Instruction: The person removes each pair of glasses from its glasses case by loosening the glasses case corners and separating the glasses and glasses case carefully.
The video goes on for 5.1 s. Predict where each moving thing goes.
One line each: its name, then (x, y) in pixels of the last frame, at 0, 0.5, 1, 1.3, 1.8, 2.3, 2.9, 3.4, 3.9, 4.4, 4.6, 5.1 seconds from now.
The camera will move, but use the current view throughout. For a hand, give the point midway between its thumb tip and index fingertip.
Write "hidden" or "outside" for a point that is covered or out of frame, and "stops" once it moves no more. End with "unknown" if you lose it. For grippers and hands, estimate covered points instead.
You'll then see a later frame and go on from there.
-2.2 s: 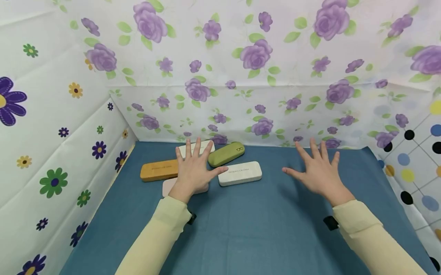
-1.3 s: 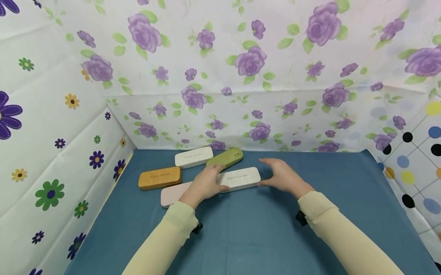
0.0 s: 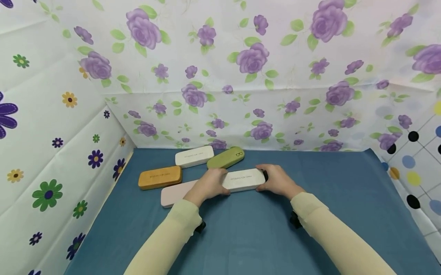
white glasses case: (243, 180) (258, 182) (267, 184) (267, 183) stops
left hand: (227, 181) (241, 180) (250, 182) (250, 181) (247, 180) (245, 181) (244, 180) stops
right hand: (252, 176) (268, 179) (277, 181) stops

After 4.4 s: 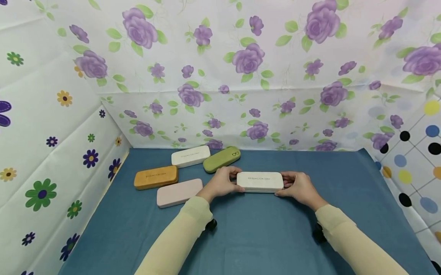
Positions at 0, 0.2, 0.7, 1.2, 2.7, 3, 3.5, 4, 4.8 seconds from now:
left hand: (241, 179) (241, 178) (240, 176) (240, 175) (239, 171) stops

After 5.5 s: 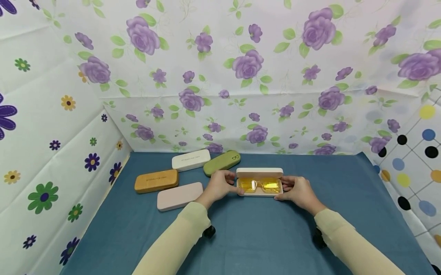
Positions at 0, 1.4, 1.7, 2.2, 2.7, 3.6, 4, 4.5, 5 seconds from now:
right hand: (273, 185) (273, 184) (274, 185) (261, 183) (256, 183) stops

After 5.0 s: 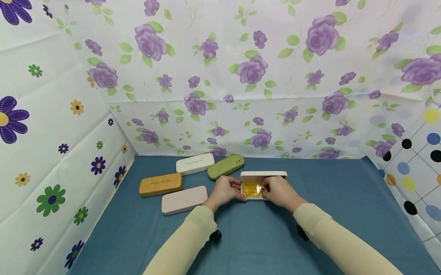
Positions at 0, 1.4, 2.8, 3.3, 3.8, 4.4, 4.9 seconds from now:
yellow tinted glasses: (263, 189) (263, 188) (276, 183) (300, 160) (313, 155) (318, 160) (315, 164)
right hand: (259, 189) (258, 187) (271, 181) (294, 160) (306, 155) (312, 158) (309, 162)

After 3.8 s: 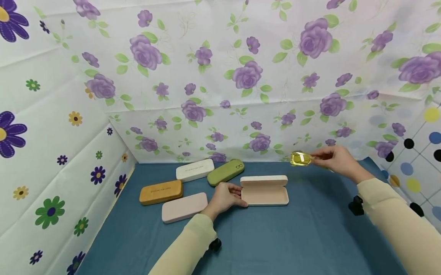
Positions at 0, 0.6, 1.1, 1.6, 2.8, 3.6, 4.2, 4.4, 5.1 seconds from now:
yellow tinted glasses: (312, 158) (318, 162) (316, 166) (315, 171) stops
right hand: (306, 158) (312, 160) (310, 165) (309, 168) (309, 167) (312, 163) (311, 154) (302, 155) (285, 174)

